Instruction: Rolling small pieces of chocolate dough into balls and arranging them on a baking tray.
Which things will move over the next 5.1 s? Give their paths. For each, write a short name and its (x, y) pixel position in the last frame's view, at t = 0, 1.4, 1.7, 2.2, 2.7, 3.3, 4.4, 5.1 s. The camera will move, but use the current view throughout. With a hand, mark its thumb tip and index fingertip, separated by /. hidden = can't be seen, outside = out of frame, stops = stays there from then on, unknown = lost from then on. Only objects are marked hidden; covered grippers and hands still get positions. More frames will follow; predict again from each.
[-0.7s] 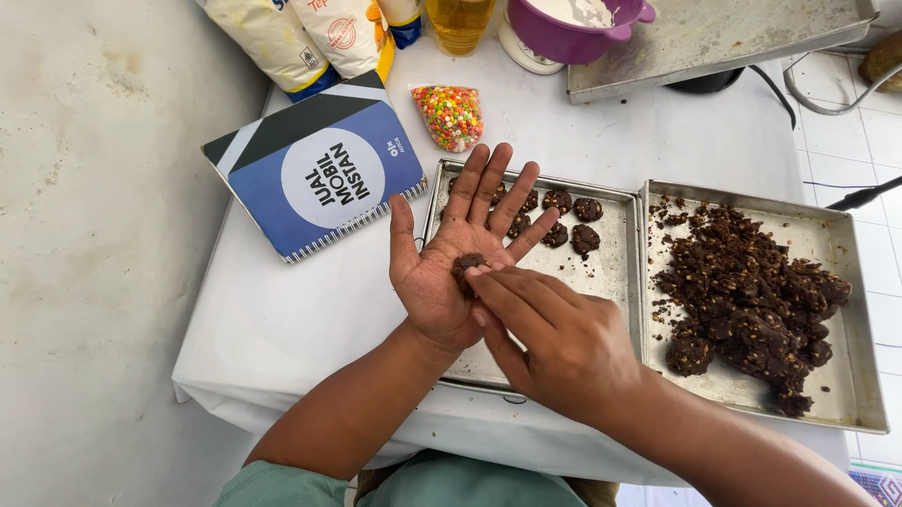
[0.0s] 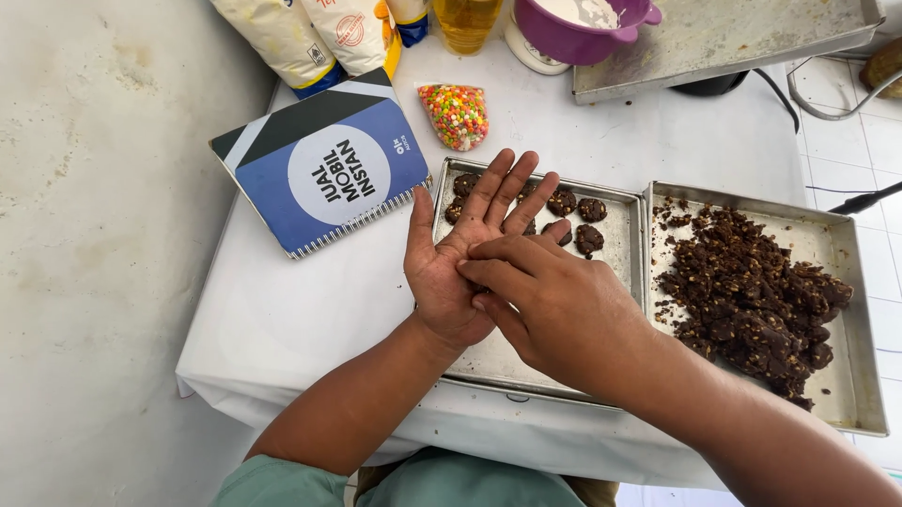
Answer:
chocolate dough ball: hidden (475, 277) (476, 276) (478, 274) (478, 276) hidden hidden (495, 269)
left hand: (421, 188)/(511, 152) (407, 195)/(500, 146) (408, 195)/(504, 148) (403, 196)/(496, 146) (402, 194)/(493, 144) (432, 198)/(498, 161) (500, 297)/(500, 287) (493, 279)/(493, 262)
right hand: (487, 300)/(468, 274) (478, 289)/(468, 264) (485, 290)/(468, 266) (521, 258)/(494, 244) (494, 310)/(472, 273) (511, 293)/(507, 250) (535, 346)/(525, 357) (549, 343)/(534, 349)

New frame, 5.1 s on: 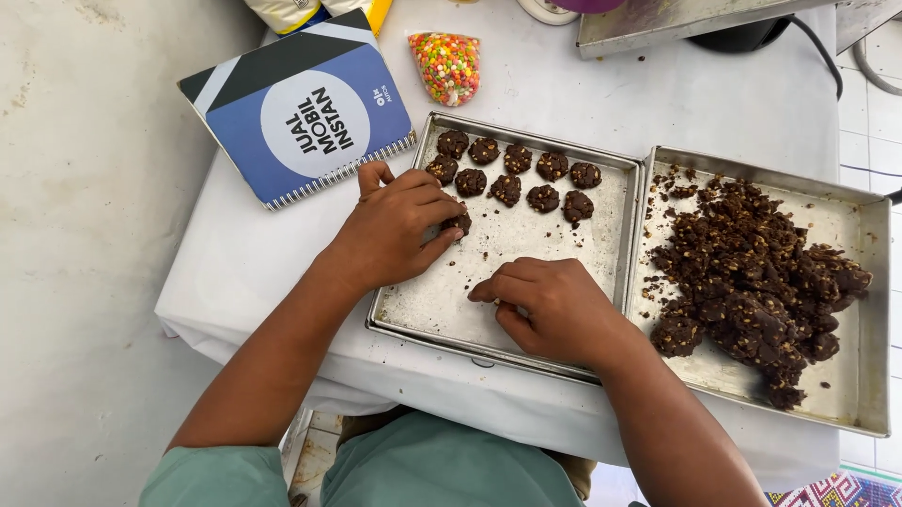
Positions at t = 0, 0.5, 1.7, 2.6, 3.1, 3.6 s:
chocolate dough ball: (457, 221) (443, 209) (438, 194) stops
left hand: (457, 233)/(458, 215) (447, 216)/(443, 203) (527, 387)/(460, 400) (537, 319)/(534, 377) (506, 260)/(482, 338) (508, 275)/(549, 347)
right hand: (500, 298)/(484, 304) (501, 295)/(484, 299) (493, 379)/(457, 275) (501, 306)/(477, 258) (480, 349)/(489, 215) (478, 317)/(498, 199)

